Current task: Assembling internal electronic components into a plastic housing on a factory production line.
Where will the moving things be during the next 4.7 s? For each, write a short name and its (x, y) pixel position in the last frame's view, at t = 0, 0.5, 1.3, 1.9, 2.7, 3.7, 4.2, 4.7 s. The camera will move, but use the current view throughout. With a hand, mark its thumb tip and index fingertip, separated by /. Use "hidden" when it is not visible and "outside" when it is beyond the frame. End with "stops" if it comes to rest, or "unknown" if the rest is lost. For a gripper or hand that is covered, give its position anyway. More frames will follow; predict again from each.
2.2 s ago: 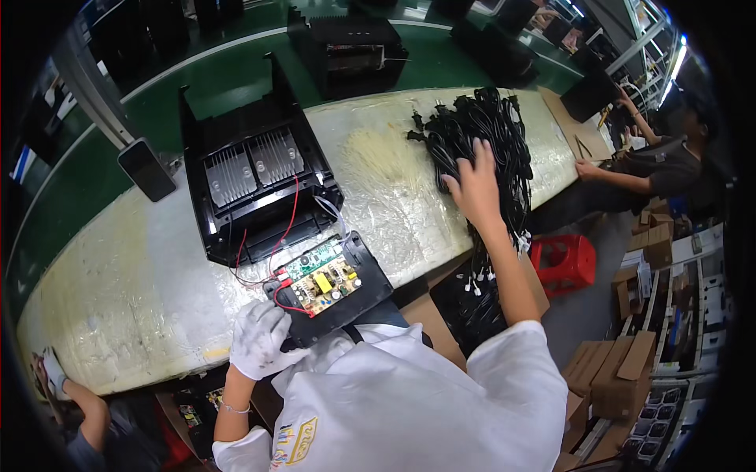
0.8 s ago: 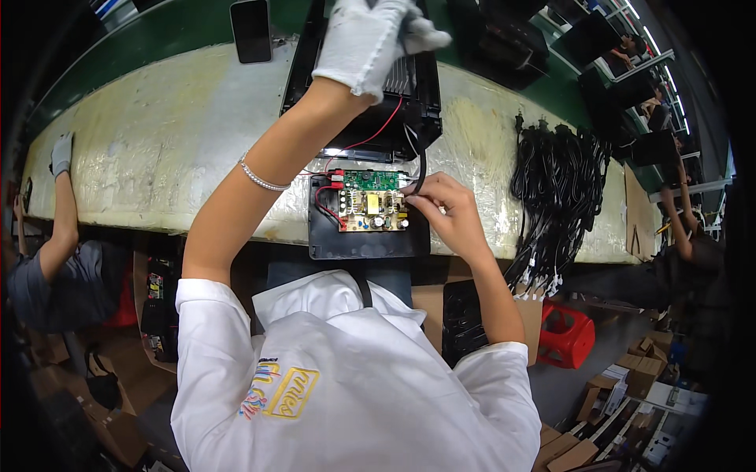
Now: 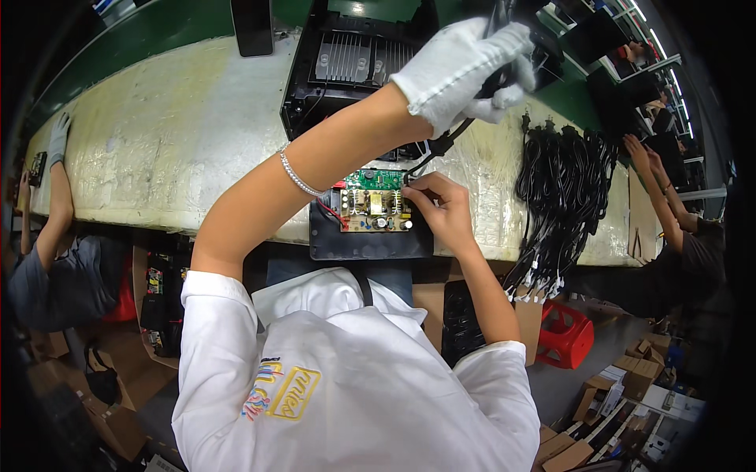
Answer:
bundled black power cord: (504, 59) (497, 68) (437, 57) stops
white zip tie: hidden hidden (461, 171) (429, 153) (415, 169) (423, 154) (424, 165) (422, 167)
left hand: (524, 28)/(524, 65) (519, 34)/(516, 67) (417, 99)/(407, 65) (397, 167)/(404, 167) (407, 167)/(404, 167) (384, 176)/(385, 170) (405, 173)/(427, 162) (395, 182)/(424, 166)
right hand: (408, 192)/(409, 189) (410, 199)/(411, 192) (462, 170)/(469, 172) (437, 157)/(442, 153) (437, 166)/(433, 164) (418, 179)/(414, 169) (430, 176)/(431, 168) (431, 176)/(431, 168)

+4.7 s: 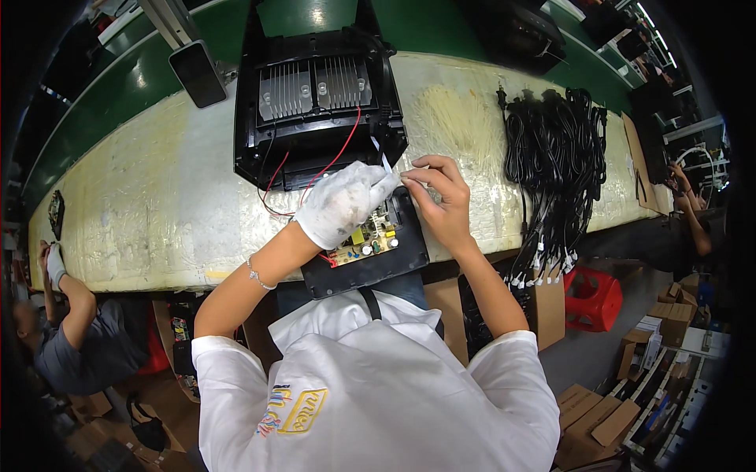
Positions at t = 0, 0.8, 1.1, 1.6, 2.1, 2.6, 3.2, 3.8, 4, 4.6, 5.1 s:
black cover panel with circuit board: (365, 245) (365, 245) (365, 245) (365, 245) (365, 245) (371, 244) (378, 230) (387, 238) (386, 243) (385, 236) (385, 236)
white zip tie: (398, 177) (376, 182) (404, 177) (414, 169) hidden hidden hidden hidden hidden hidden hidden
left hand: (373, 199)/(397, 177) (370, 168)/(368, 157) (397, 172)/(374, 164) (398, 207)/(364, 151) (334, 298)/(342, 282) (343, 265)/(312, 234) (331, 226)/(325, 207) (335, 225)/(332, 211) (335, 227)/(337, 209) (327, 226)/(319, 207) (324, 230)/(324, 209)
right hand: (411, 183)/(408, 175) (434, 172)/(435, 169) (415, 178)/(417, 176) (433, 175)/(444, 166) (330, 193)/(288, 201) (337, 197)/(337, 183) (365, 189)/(327, 177) (369, 207)/(365, 201) (339, 200)/(311, 188) (356, 206)/(343, 199) (329, 189)/(309, 183)

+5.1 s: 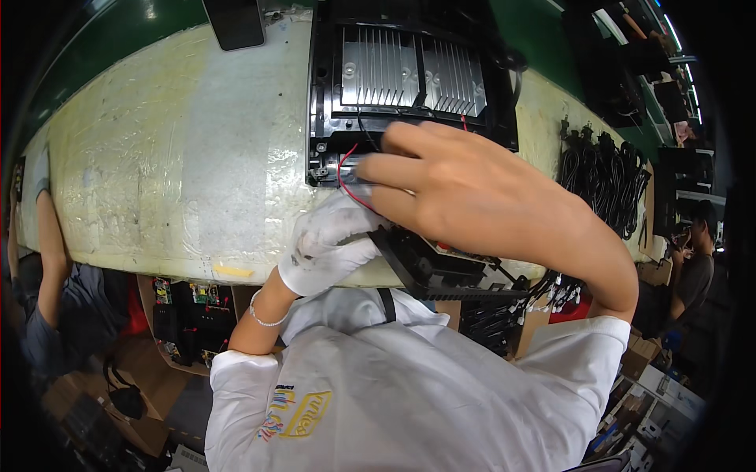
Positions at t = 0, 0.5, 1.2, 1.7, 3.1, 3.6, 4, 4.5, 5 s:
black plastic housing with heat sinks: (413, 83) (413, 83) (413, 83) (413, 83) (439, 43) outside outside stops
black cover panel with circuit board: (443, 262) (443, 261) (443, 263) (451, 267) outside outside hidden hidden hidden
left hand: (377, 243)/(383, 220) (379, 237)/(387, 218) (381, 246)/(385, 233) (364, 245)/(390, 239) (401, 39)/outside outside outside unknown
right hand: (412, 214)/(388, 198) (433, 223)/(422, 205) (437, 232)/(429, 217) (423, 210)/(438, 159) (472, 113)/(478, 86) (472, 19)/(479, 31) outside (606, 56)/(555, 10) (694, 131)/(638, 85)

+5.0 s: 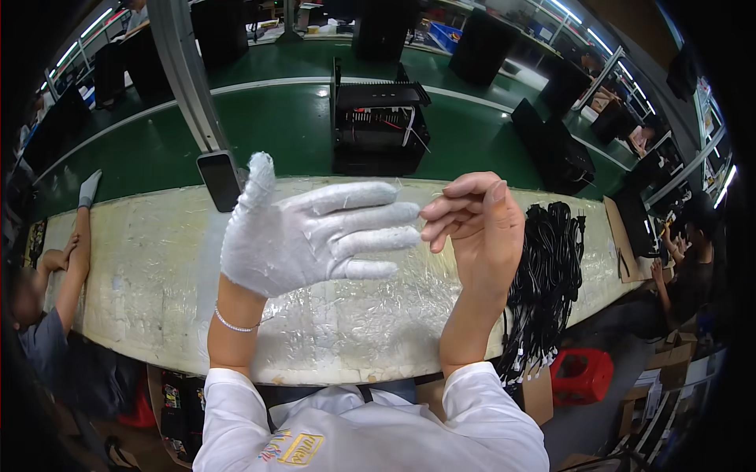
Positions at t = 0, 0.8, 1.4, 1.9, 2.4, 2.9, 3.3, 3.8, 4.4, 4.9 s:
left hand: (255, 148)/(383, 185) (272, 146)/(385, 188) (221, 156)/(382, 197) (234, 153)/(382, 200) (254, 143)/(389, 168) (354, 189)/(369, 135) (387, 214)/(392, 173) (384, 194)/(383, 191) (343, 195)/(364, 200) (328, 200)/(324, 189)
right hand: (507, 184)/(446, 188) (525, 185)/(442, 183) (525, 176)/(428, 180) (520, 179)/(425, 191) (493, 175)/(426, 181) (358, 254)/(367, 145) (341, 343)/(291, 248) (362, 167)/(356, 188) (350, 182)/(328, 190) (350, 177)/(350, 166)

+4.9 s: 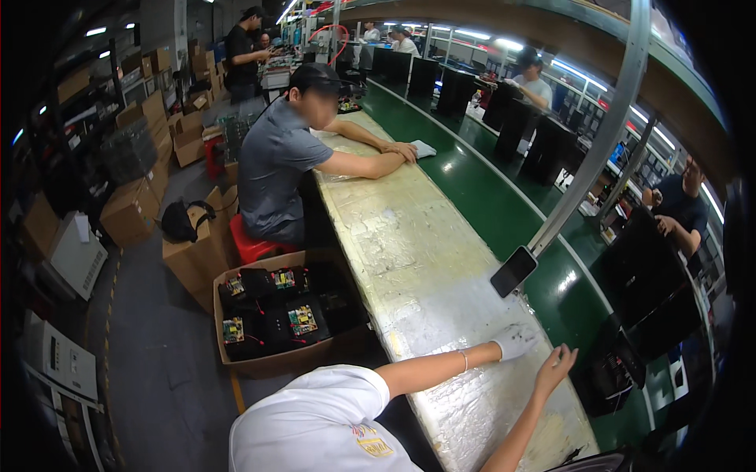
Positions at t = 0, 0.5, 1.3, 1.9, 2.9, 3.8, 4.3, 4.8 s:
right hand: (557, 352)/(562, 347) (536, 356)/(541, 347) (540, 356)/(545, 351) (531, 361)/(534, 354) (533, 350)/(553, 353) (539, 350)/(550, 355) (536, 359)/(540, 356) (536, 360)/(540, 356)

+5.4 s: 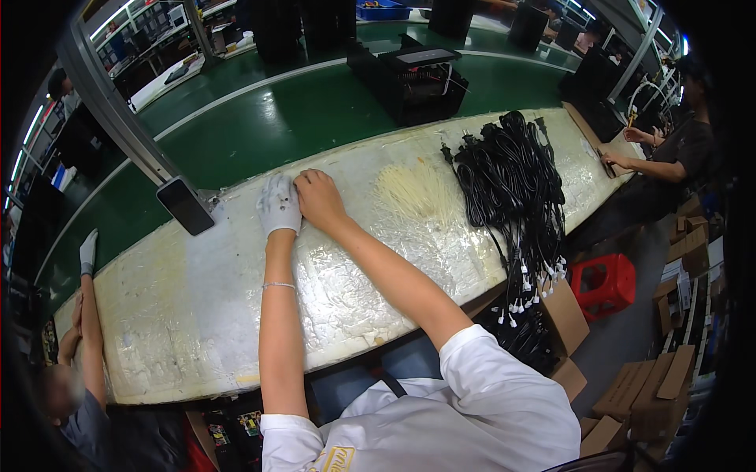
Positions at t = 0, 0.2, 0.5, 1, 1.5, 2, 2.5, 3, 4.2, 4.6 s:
right hand: (301, 190)/(297, 183) (302, 191)/(297, 183) (302, 190)/(297, 183) (456, 202)/(341, 331) (462, 205)/(411, 358) (506, 216)/(428, 360) (548, 244)/(512, 400) (527, 234)/(482, 410) (525, 216)/(439, 347) (247, 356)/(260, 330)

